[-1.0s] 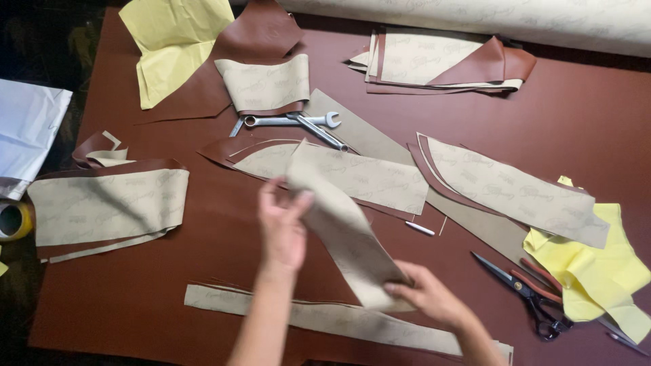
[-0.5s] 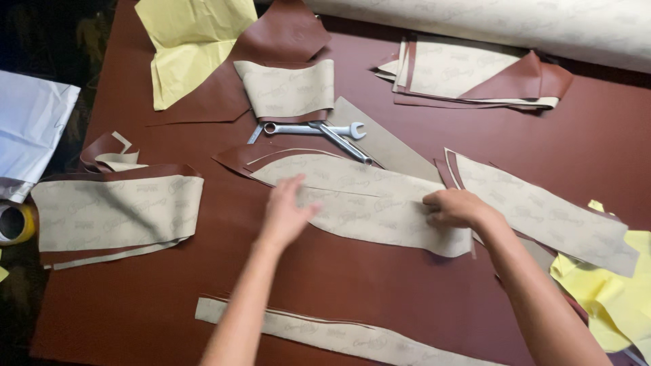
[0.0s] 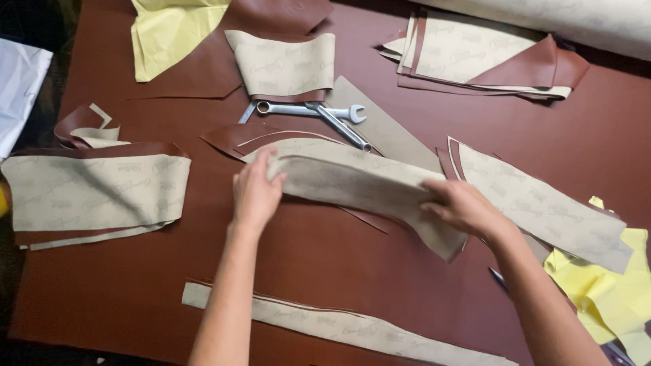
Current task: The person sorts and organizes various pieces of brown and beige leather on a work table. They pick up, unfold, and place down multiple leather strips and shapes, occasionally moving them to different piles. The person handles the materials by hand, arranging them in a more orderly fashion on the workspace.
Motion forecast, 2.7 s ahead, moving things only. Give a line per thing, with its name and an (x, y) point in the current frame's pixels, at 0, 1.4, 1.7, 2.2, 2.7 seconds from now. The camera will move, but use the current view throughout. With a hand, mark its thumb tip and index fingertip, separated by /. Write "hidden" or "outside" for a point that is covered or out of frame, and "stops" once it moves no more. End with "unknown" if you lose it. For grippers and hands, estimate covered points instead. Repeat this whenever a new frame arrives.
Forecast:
curved beige leather panel: (356, 190) (322, 191) (328, 208) stops
stack of curved leather pieces: (341, 158) (325, 160) (334, 179) stops
folded beige and brown leather piece: (285, 66) (285, 66) (285, 66) (303, 44) (363, 242)
left hand: (286, 181)/(274, 158) (251, 170)/(247, 141) (291, 123)/(295, 83) (249, 59)/(252, 29) (336, 243)/(344, 221)
right hand: (429, 212)/(425, 197) (374, 230)/(386, 196) (381, 227)/(399, 191) (423, 245)/(433, 226) (431, 238)/(422, 206)

